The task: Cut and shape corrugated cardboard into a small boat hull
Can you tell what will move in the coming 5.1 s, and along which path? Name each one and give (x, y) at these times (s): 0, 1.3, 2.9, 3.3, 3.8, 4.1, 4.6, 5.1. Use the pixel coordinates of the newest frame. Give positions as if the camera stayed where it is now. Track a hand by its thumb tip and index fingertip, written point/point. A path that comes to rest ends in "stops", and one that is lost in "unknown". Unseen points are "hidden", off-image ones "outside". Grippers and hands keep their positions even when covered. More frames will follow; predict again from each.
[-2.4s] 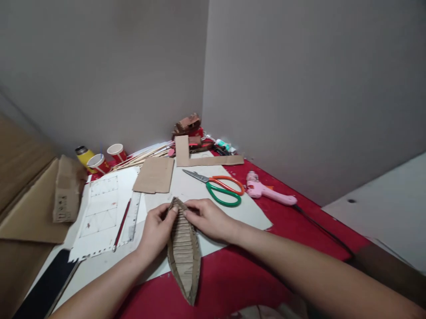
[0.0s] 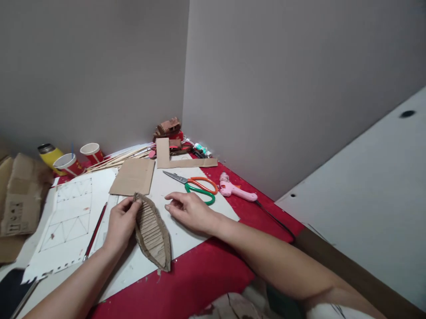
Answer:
corrugated cardboard boat hull: (153, 233) (163, 230) (168, 242) (168, 242) (166, 241) (167, 243) (165, 242) (169, 242)
pink hot glue gun: (233, 189) (266, 170) (187, 220) (191, 223) (196, 230) (200, 234) (194, 234) (213, 243)
left hand: (142, 201)/(143, 203) (147, 204)/(145, 199) (149, 222)/(150, 221) (148, 221)/(148, 220) (148, 222)/(148, 221) (146, 225)/(148, 222) (147, 232)/(153, 228) (147, 242)/(156, 236)
right hand: (167, 208)/(164, 201) (256, 184)/(258, 190) (173, 227)/(171, 224) (177, 229)/(183, 231) unknown

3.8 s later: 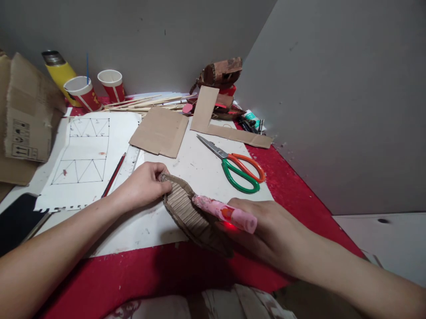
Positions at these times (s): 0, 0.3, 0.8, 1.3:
pink hot glue gun: (223, 210) (228, 217) (218, 214) (247, 236)
left hand: (170, 188)/(170, 186) (168, 190)/(170, 187) (169, 199)/(175, 196) (168, 211)/(179, 206)

